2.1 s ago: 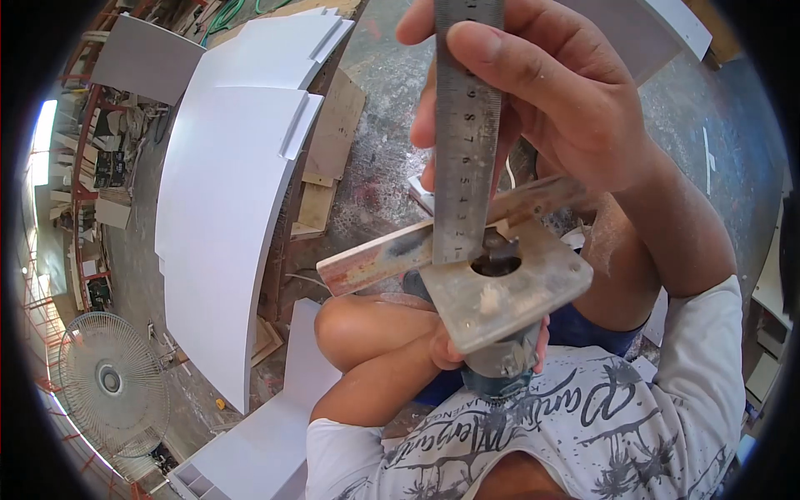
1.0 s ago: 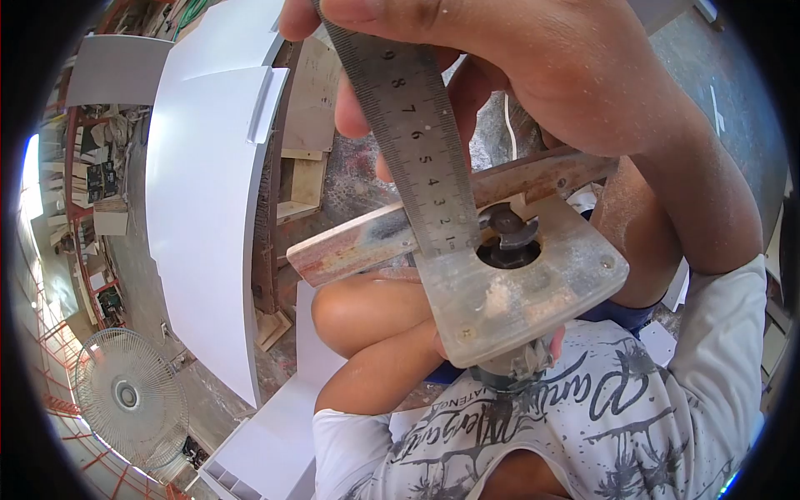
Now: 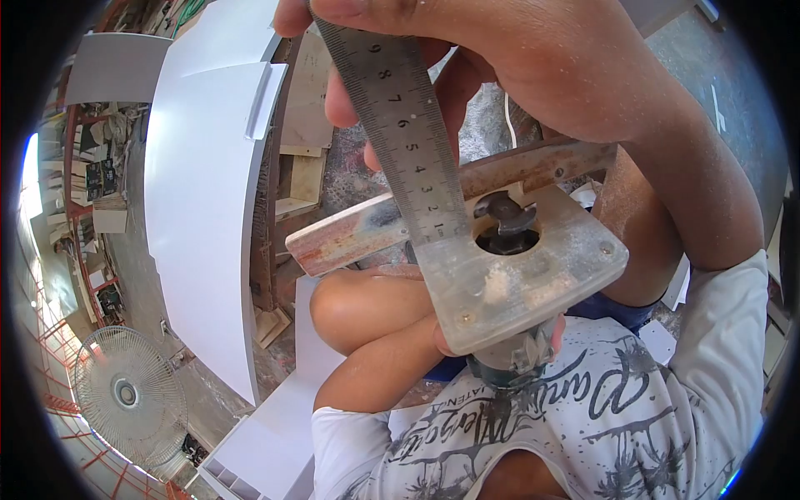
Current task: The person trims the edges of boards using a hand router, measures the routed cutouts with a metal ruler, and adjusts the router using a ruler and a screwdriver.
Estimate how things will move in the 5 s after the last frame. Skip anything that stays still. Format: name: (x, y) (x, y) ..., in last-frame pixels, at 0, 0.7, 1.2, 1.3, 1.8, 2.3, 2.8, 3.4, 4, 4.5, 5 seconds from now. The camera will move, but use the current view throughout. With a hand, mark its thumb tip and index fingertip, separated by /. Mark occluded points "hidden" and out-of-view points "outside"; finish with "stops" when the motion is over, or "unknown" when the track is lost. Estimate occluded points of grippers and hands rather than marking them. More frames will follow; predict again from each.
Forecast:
teal hand router with clear base and guide fence: (509, 305) (507, 307) (506, 294) (509, 293) (508, 298) (507, 294) (504, 293) (503, 285) (489, 267) (496, 265) (497, 264)
metal try square ruler: (390, 75) (388, 77) (383, 59) (381, 62) (377, 72) (376, 71) (379, 69) (381, 65) outside outside outside
left hand: (464, 330)/(569, 298) (470, 328)/(569, 303) (443, 330)/(561, 289) (450, 332)/(563, 283) (447, 333)/(560, 278) (445, 331)/(560, 272) (447, 322)/(558, 278) (440, 314)/(558, 280) (419, 287)/(544, 271) (423, 272)/(537, 262) (426, 267)/(540, 262)
right hand: outside/(312, 22) outside/(310, 34) outside/(309, 25) outside/(309, 27) outside/(307, 34) outside/(300, 28) outside/(308, 29) outside/(303, 27) (356, 49)/(332, 45) (362, 60)/(351, 65) (370, 58)/(357, 64)

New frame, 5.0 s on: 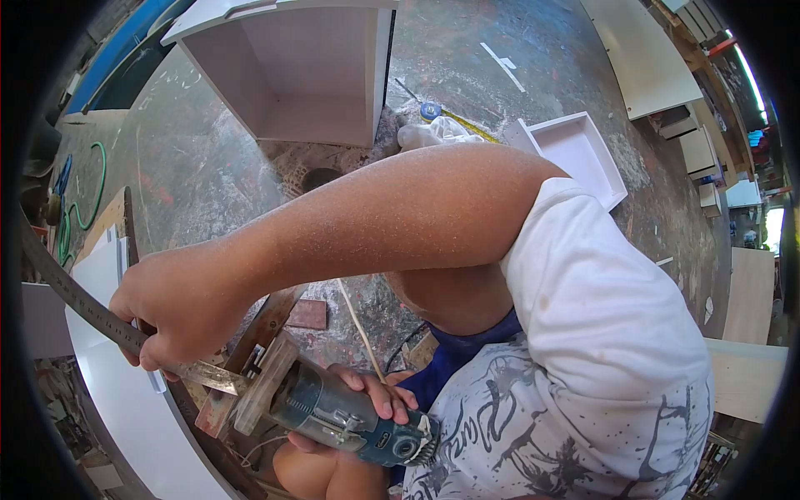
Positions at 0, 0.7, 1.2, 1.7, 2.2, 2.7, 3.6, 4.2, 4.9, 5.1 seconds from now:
teal hand router with clear base and guide fence: (321, 406) (321, 409) (321, 409) (327, 415) (336, 425) (342, 428) (337, 432) (333, 432) (286, 414) (280, 409)
metal try square ruler: (100, 317) (97, 313) (96, 314) (128, 340) (163, 393) (167, 396) (168, 396) (165, 400) (150, 361) (145, 335)
left hand: (282, 435)/(350, 383) (286, 440)/(354, 387) (287, 441)/(354, 388) (303, 471)/(367, 387) (314, 478)/(363, 386) (332, 454)/(380, 402) (324, 438)/(372, 413) (310, 472)/(381, 402) (254, 447)/(317, 384) (239, 420)/(270, 377)
right hand: (153, 367)/(155, 361) (152, 367)/(154, 362) (151, 368)/(153, 363) (138, 374)/(150, 365) (129, 393)/(136, 380) (128, 394)/(133, 378) (129, 395)/(135, 378) (128, 400)/(135, 383) (99, 337)/(98, 326) (99, 311)/(101, 297)

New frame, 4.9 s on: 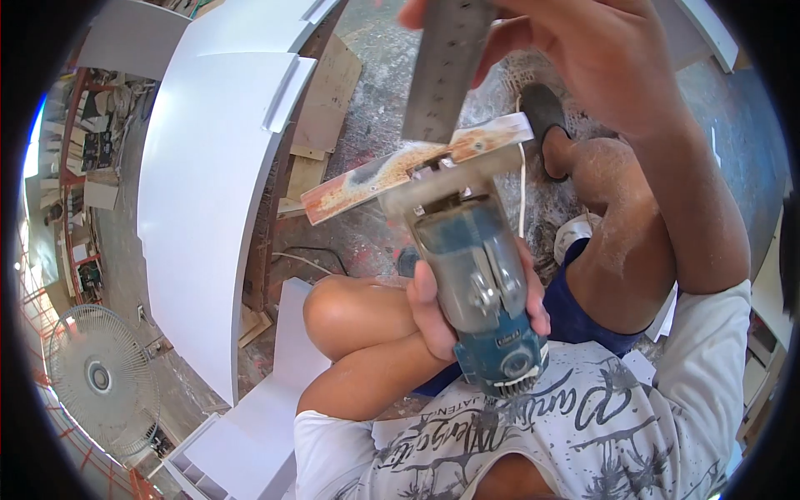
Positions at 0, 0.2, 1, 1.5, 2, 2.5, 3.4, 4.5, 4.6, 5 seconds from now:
teal hand router with clear base and guide fence: (472, 262) (439, 249) (439, 241) (432, 238) (430, 244) (435, 244) (440, 244) stops
metal try square ruler: (450, 50) (472, 26) (480, 33) (323, 10) (432, 136) (413, 113) (412, 16) (411, 34) (411, 34) (394, 10)
left hand: (390, 269)/(526, 260) (369, 224)/(463, 210) (368, 212)/(462, 203) (364, 214)/(453, 199) (361, 214)/(454, 200) (365, 212)/(457, 201) (368, 214)/(464, 204) (366, 215)/(463, 205) (366, 214)/(464, 204) (364, 227)/(472, 211)
right hand: outside outside outside (497, 14)/(478, 54) (528, 78)/(535, 93) (532, 60)/(542, 92) (514, 5)/(523, 33) (505, 20)/(524, 50) (506, 21)/(525, 50) (520, 1)/(537, 44)

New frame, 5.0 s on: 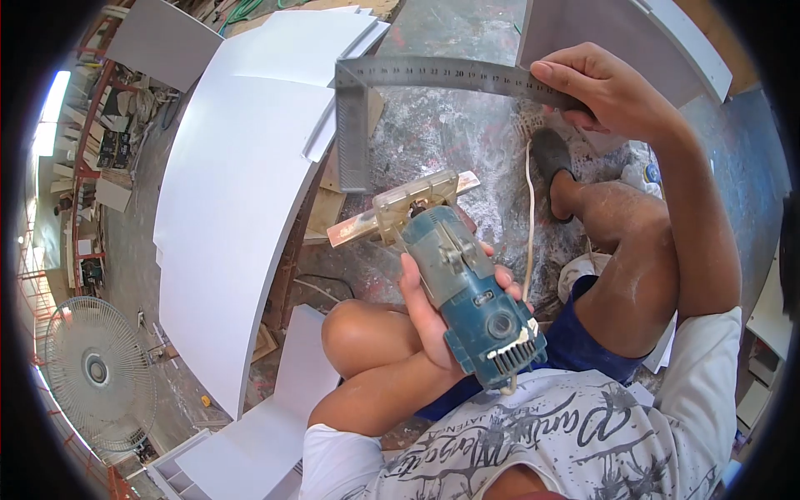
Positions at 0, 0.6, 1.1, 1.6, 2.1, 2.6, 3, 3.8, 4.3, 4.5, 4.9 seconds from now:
teal hand router with clear base and guide fence: (460, 278) (530, 323) (528, 356) (526, 355) (523, 355) (519, 357) (517, 359) (521, 345) (523, 332) stops
metal try square ruler: (431, 72) (532, 110) (500, 181) (497, 185) (494, 186) (490, 179) (484, 178) (481, 172) (478, 164) stops
left hand: (394, 256)/(485, 246) (487, 357)/(570, 325) (522, 353)/(566, 355) (529, 352)/(566, 359) (532, 354)/(563, 363) (534, 356)/(558, 367) (535, 356)/(554, 369) (502, 351)/(560, 361) (459, 362)/(568, 346) (453, 372)/(567, 346) (444, 374)/(566, 343)
right hand: (532, 72)/(543, 106) (532, 35)/(476, 23) (519, 161)/(460, 128) (520, 164)/(469, 129) (513, 158)/(464, 120) (508, 149)/(464, 113) (487, 135)/(447, 100) (481, 122)/(443, 89) (473, 118)/(437, 88) (472, 117)/(436, 87) (470, 112)/(435, 82)

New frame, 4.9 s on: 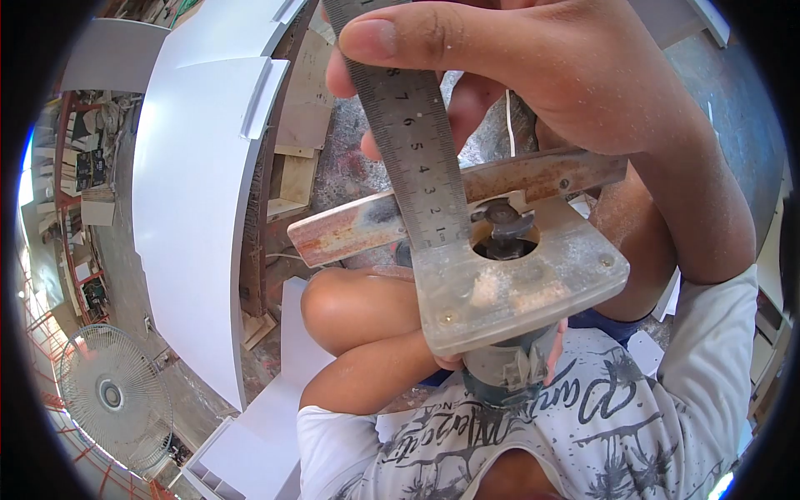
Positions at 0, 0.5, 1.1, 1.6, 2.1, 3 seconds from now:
teal hand router with clear base and guide fence: (506, 312) (505, 311) (489, 290) (465, 280) (480, 289) (424, 267)
metal try square ruler: (401, 100) (402, 98) (632, 5) (606, 227) (586, 222) hidden
yellow and black screwdriver: hidden hidden hidden (653, 229) (653, 229) (766, 241)
left hand: (414, 366)/(563, 322) (418, 375)/(563, 319) (402, 321)/(559, 290) (368, 289)/(496, 234) (371, 290)/(519, 244) (354, 247)/(478, 214)

